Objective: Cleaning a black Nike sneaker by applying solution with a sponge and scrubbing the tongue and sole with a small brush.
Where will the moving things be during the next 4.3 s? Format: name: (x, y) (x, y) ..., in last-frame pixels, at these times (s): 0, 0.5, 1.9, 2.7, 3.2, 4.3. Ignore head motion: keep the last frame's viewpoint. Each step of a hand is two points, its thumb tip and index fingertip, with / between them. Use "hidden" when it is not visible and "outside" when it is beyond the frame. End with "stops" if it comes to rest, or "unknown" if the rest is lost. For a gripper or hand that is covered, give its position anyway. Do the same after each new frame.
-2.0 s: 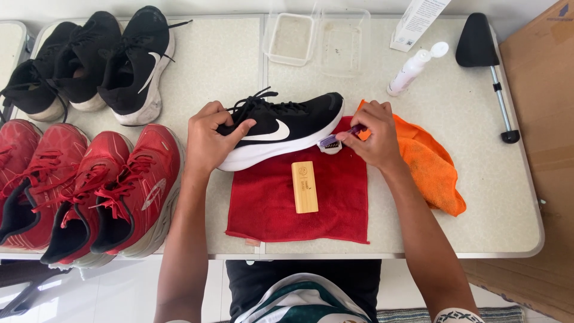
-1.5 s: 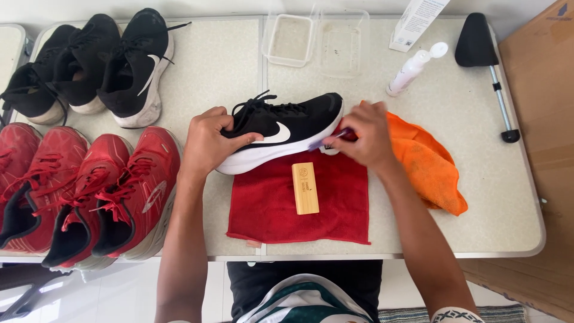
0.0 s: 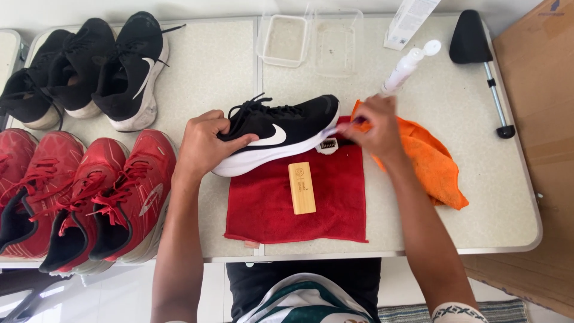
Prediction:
purple toothbrush: (345, 127) (357, 119) (330, 136) (333, 138) (349, 125) (348, 128)
right hand: (335, 127)/(359, 125) (348, 120)/(371, 121) (320, 139)/(346, 131) (321, 139)/(348, 132) (337, 127)/(366, 125) (337, 129)/(364, 127)

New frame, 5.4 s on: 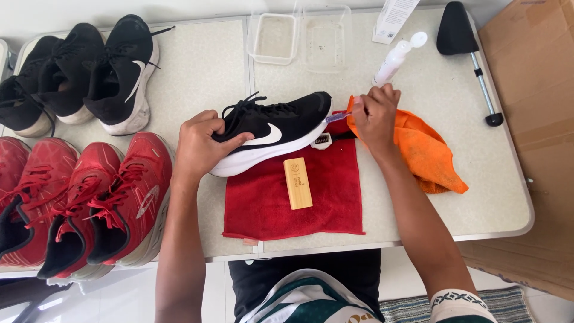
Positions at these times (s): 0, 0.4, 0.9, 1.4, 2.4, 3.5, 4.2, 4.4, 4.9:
purple toothbrush: (348, 114) (338, 127) (342, 126) (343, 126) (343, 121) (328, 130) (340, 116) (344, 113) (350, 109)
right hand: (357, 97)/(363, 114) (342, 107)/(350, 124) (346, 105)/(352, 125) (347, 106)/(352, 127) (350, 103)/(352, 125) (314, 129)/(340, 126) (329, 115)/(354, 115) (334, 110)/(357, 112) (339, 105)/(364, 111)

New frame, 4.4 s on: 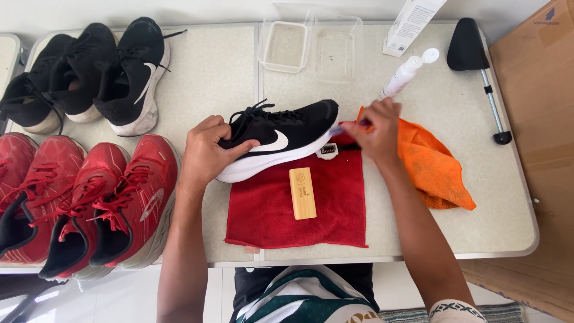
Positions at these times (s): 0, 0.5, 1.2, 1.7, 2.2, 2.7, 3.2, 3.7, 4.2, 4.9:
purple toothbrush: (352, 127) (357, 123) (339, 139) (346, 132) (344, 133) (323, 149) (323, 150) (337, 138) (348, 130) (328, 143)
right hand: (341, 123)/(364, 126) (347, 119)/(371, 126) (326, 140)/(353, 136) (335, 130)/(365, 130) (333, 132)/(361, 131) (311, 149)/(339, 142) (311, 147)/(341, 143) (324, 138)/(352, 135) (337, 126)/(365, 132) (316, 140)/(347, 138)

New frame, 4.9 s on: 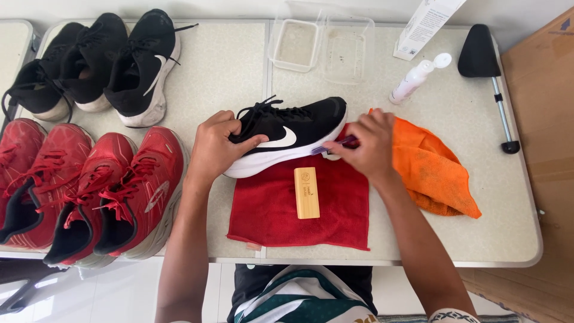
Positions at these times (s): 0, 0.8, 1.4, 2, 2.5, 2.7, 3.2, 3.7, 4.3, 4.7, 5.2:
purple toothbrush: (335, 144) (350, 136) (336, 145) (351, 136) (357, 131) (335, 146) (356, 132) (357, 132) (341, 141) (330, 148) (347, 135)
right hand: (323, 141)/(354, 141) (339, 134)/(366, 134) (324, 143)/(352, 142) (335, 135)/(368, 120) (343, 132)/(375, 116) (321, 147)/(350, 126) (341, 132)/(374, 114) (341, 130)/(372, 115) (327, 142)/(355, 122) (316, 149)/(343, 128) (333, 136)/(363, 114)

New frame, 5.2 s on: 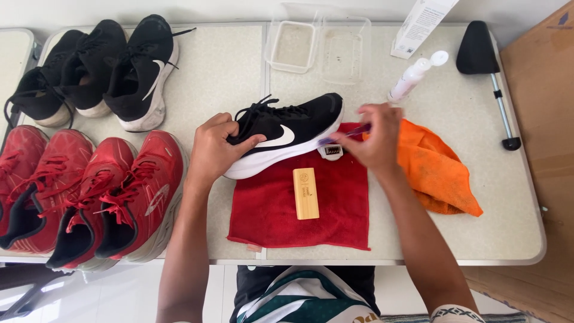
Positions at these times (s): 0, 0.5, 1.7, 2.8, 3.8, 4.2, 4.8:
black Nike sneaker with white sole: (283, 134) (282, 134) (283, 134) (281, 134) (277, 144) stops
purple toothbrush: (344, 135) (359, 128) (352, 131) (339, 134) (334, 150) (335, 151) (341, 148)
left hand: (259, 136)/(232, 146) (259, 137)/(232, 145) (259, 135)/(233, 145) (260, 136)/(233, 136) outside outside/(248, 320) (286, 249)/(280, 202)
right hand: (330, 136)/(359, 113) (347, 126)/(377, 110) (338, 131)/(370, 104) (328, 129)/(348, 107) (336, 127)/(335, 108) (338, 127)/(334, 111) (352, 120)/(337, 112)

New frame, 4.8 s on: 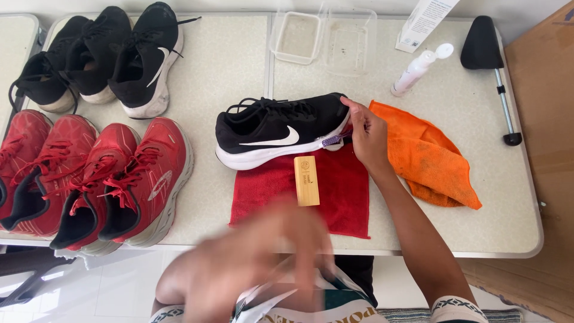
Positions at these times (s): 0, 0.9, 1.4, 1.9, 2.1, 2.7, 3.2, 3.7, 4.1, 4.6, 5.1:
black Nike sneaker with white sole: (282, 130) (285, 115) (288, 117) (287, 118) (288, 119) (288, 117) (287, 117) (288, 118) (285, 115) stops
purple toothbrush: (344, 136) (355, 121) (351, 123) (373, 108) (355, 121) (371, 109) (373, 104) (365, 114) (351, 101) (233, 124) (333, 135)
left hand: (291, 222)/(285, 181) (272, 113)/(252, 102) (273, 120)/(254, 106) (271, 120)/(254, 108) (272, 120)/(254, 109) (272, 120)/(254, 110) (272, 119)/(253, 110) (272, 119)/(253, 110) (270, 118)/(252, 106) (259, 124)/(248, 119) (273, 116)/(252, 102)
right hand: (356, 108)/(341, 100) (348, 117)/(365, 124) (342, 120)/(363, 124) (363, 104)/(383, 114) (345, 117)/(367, 124) (363, 103)/(380, 118) (367, 98)/(382, 114) (356, 109)/(372, 122) (333, 113)/(350, 116) (238, 137)/(253, 125) (338, 142)/(342, 138)

